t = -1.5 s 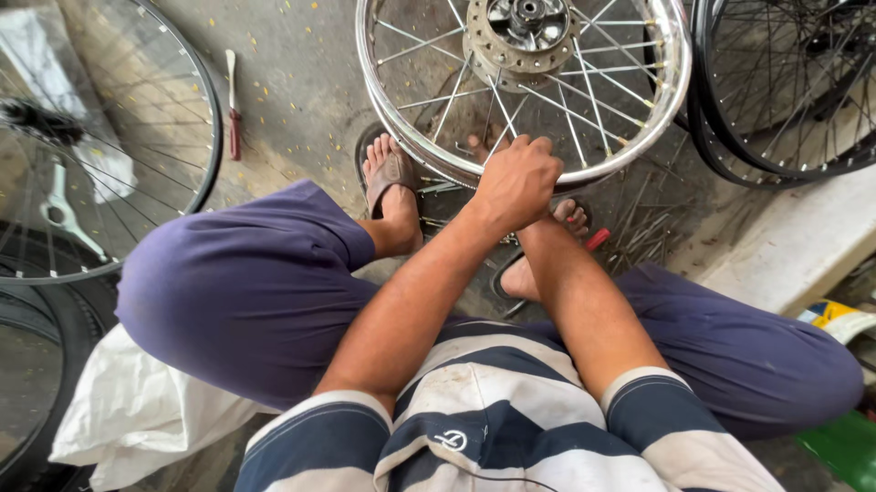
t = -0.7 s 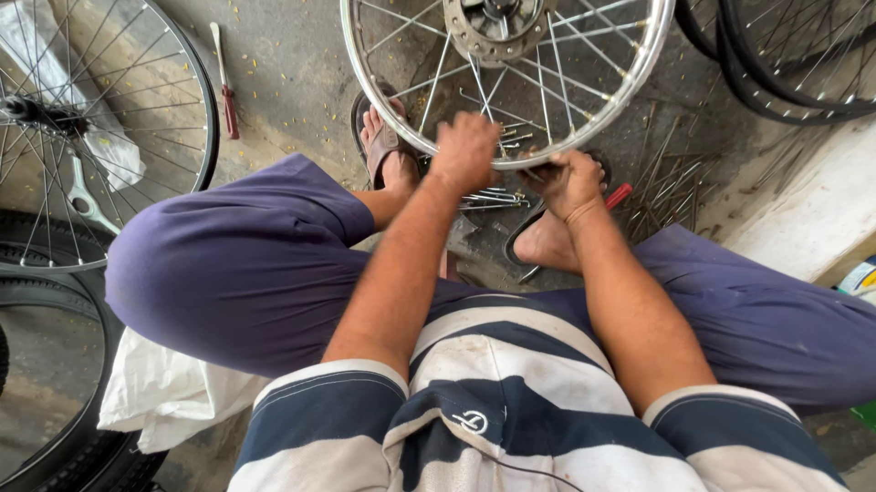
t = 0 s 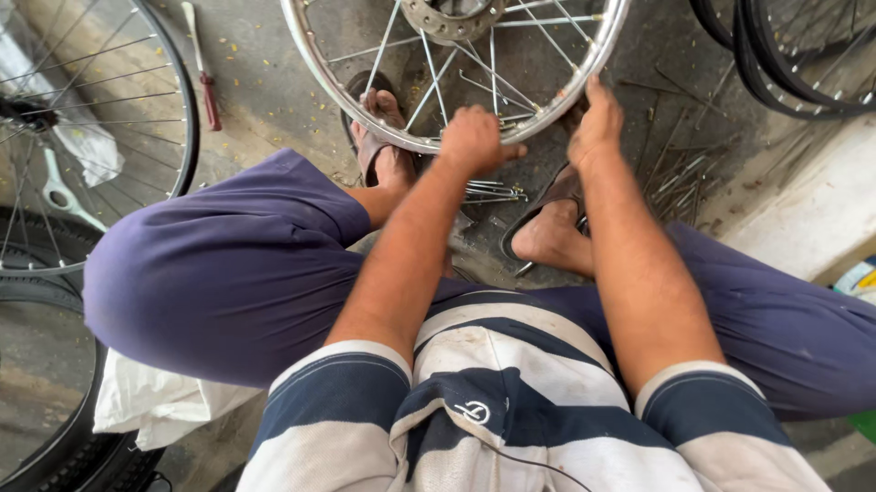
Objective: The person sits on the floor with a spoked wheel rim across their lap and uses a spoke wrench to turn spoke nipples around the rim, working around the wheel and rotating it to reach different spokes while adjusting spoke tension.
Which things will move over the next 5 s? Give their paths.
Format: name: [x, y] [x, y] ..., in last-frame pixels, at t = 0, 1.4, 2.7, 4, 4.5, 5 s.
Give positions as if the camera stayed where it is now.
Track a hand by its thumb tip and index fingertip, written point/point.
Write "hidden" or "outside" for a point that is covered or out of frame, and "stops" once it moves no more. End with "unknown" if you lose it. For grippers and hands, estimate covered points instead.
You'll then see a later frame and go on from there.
silver spoked wheel with hub: [454, 33] [455, 29] [464, 17] stops
left hand: [529, 151]/[491, 126] [514, 108]/[498, 106] [517, 103]/[504, 103] [518, 69]/[505, 74] stops
right hand: [593, 65]/[579, 64] [498, 131]/[498, 132] [502, 123]/[510, 121] stops

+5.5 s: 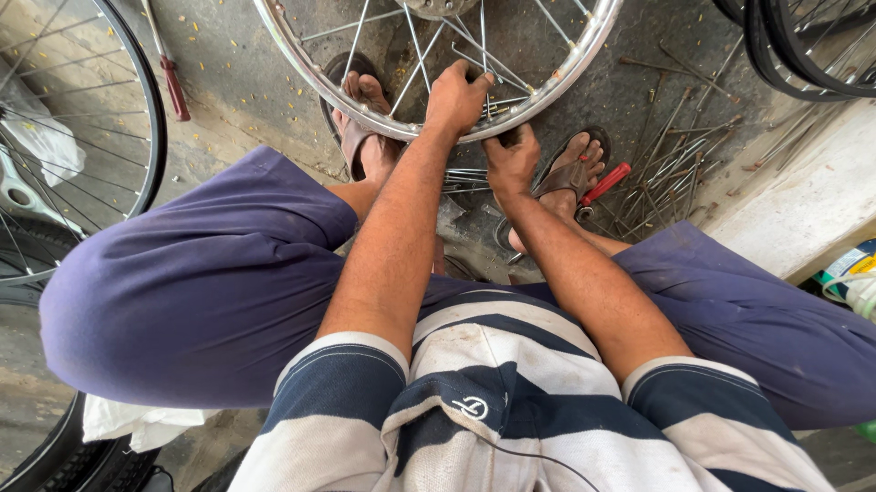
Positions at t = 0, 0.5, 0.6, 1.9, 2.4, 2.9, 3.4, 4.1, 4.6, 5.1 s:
silver spoked wheel with hub: [438, 18] [437, 20] [437, 20] [437, 20] [439, 22] [439, 25] [439, 20] [442, 16] [468, 17] [468, 4]
left hand: [497, 66]/[481, 70] [496, 67]/[480, 71] [497, 66]/[482, 70] [498, 65]/[483, 67] [498, 64]/[483, 70] [501, 74]/[486, 72] [503, 82]/[488, 90] [512, 91]/[492, 88] [515, 103]/[494, 91] [510, 24]/[513, 35]
right hand: [482, 123]/[492, 118] [482, 124]/[490, 119] [483, 123]/[488, 121] [484, 118]/[487, 116] [482, 124]/[489, 119] [484, 127]/[488, 126] [486, 124]/[488, 127] [572, 83]/[551, 83] [578, 84]/[556, 83] [578, 80]/[552, 73]

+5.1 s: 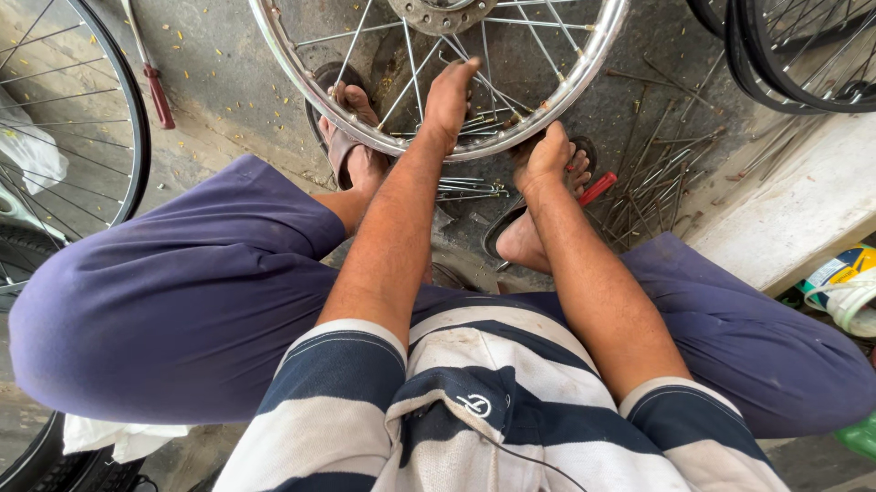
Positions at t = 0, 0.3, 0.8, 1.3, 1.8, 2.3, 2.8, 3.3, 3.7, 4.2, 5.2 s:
silver spoked wheel with hub: [442, 27] [439, 31] [431, 23] [430, 24] [428, 17] [428, 5] [428, 5] [440, 46] stops
left hand: [483, 48]/[488, 57] [502, 66]/[479, 70] [508, 51]/[512, 67] [496, 53]/[495, 79] [501, 86]/[501, 73] [477, 64]/[457, 39] [506, 69]/[511, 57] [479, 110]/[475, 92] [486, 112]/[468, 109] [487, 103]/[473, 107] [482, 137]/[481, 118]
right hand: [553, 102]/[528, 94] [549, 104]/[522, 99] [543, 106]/[535, 97] [560, 102]/[557, 104] [558, 60]/[558, 54] [466, 45]/[471, 46] [466, 50]/[468, 50] [482, 73]/[490, 69] [469, 177]/[473, 171] [470, 159]/[469, 154] [479, 148]/[489, 145]

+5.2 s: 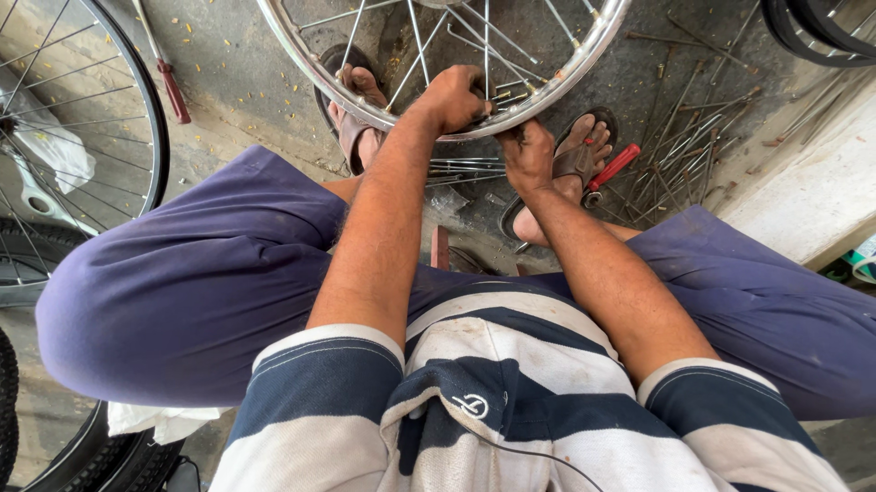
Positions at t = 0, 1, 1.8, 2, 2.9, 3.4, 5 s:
silver spoked wheel with hub: [443, 14] [447, 10] [442, 10] [442, 9] [442, 1] [437, 8] outside
left hand: [492, 109]/[492, 90] [509, 99]/[489, 77] [499, 103]/[490, 77] [503, 95]/[486, 81] [503, 96]/[475, 75] [498, 97]/[479, 64] [484, 98]/[467, 75]
right hand: [490, 122]/[501, 118] [483, 134]/[500, 116] [474, 137]/[492, 117] [474, 135]/[491, 117] [473, 137]/[491, 116] [470, 143]/[487, 120] unknown

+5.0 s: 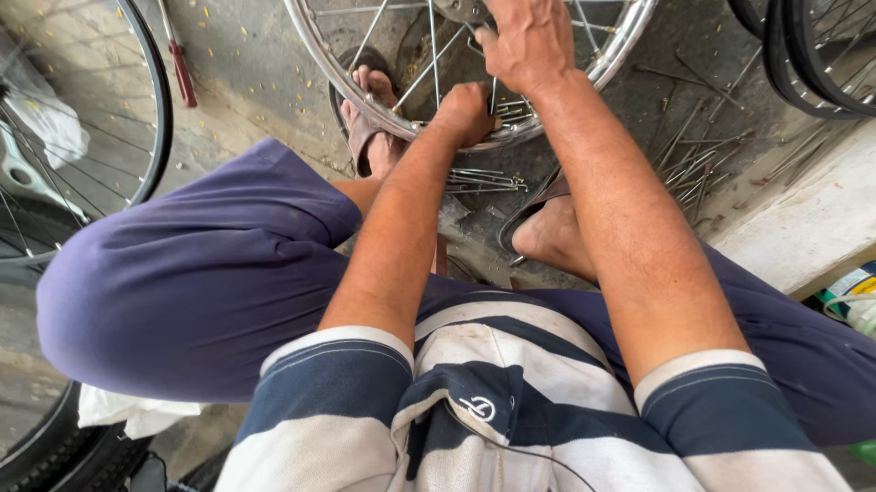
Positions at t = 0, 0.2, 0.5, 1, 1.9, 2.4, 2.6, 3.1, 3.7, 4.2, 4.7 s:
silver spoked wheel with hub: [472, 19] [472, 31] [470, 42] [480, 44] [481, 18] [480, 14] [479, 12] [480, 10] [472, 13] stops
left hand: [507, 121]/[492, 98] [508, 132]/[493, 110] [507, 57]/[486, 71] [548, 14]/[568, 35] [566, 90]/[562, 91] [562, 80]/[564, 87] [563, 78]/[564, 86] [561, 80]/[569, 84] [565, 91]/[562, 89] [572, 92]/[557, 90] [577, 97]/[564, 86]

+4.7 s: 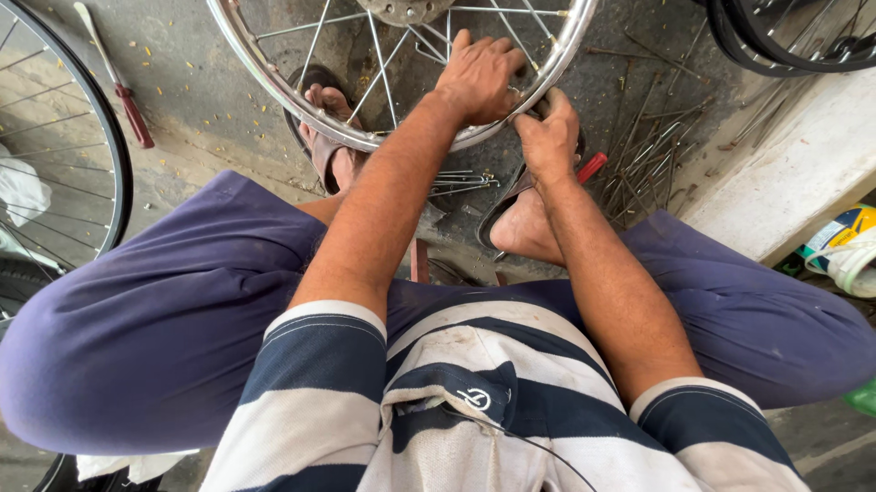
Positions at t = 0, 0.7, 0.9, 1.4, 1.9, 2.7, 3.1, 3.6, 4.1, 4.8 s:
silver spoked wheel with hub: [405, 22] [404, 17] [405, 15] [409, 15] [409, 20] outside [407, 13] [405, 17] [408, 21] [435, 80]
left hand: [523, 92]/[510, 82] [514, 81]/[506, 85] [520, 81]/[504, 75] [519, 82]/[512, 73] [527, 78]/[516, 78] [520, 86]/[508, 83] [525, 79]/[514, 80] [528, 87]/[518, 79] [530, 82]/[518, 85] [486, 133]/[461, 118]
right hand: [514, 113]/[524, 91] [516, 112]/[524, 85] [519, 113]/[524, 85] [528, 104]/[531, 79] [530, 109]/[535, 78] [524, 113]/[532, 82] [524, 116]/[532, 83] [522, 119]/[534, 83] [521, 121]/[542, 85] [497, 183]/[494, 165]

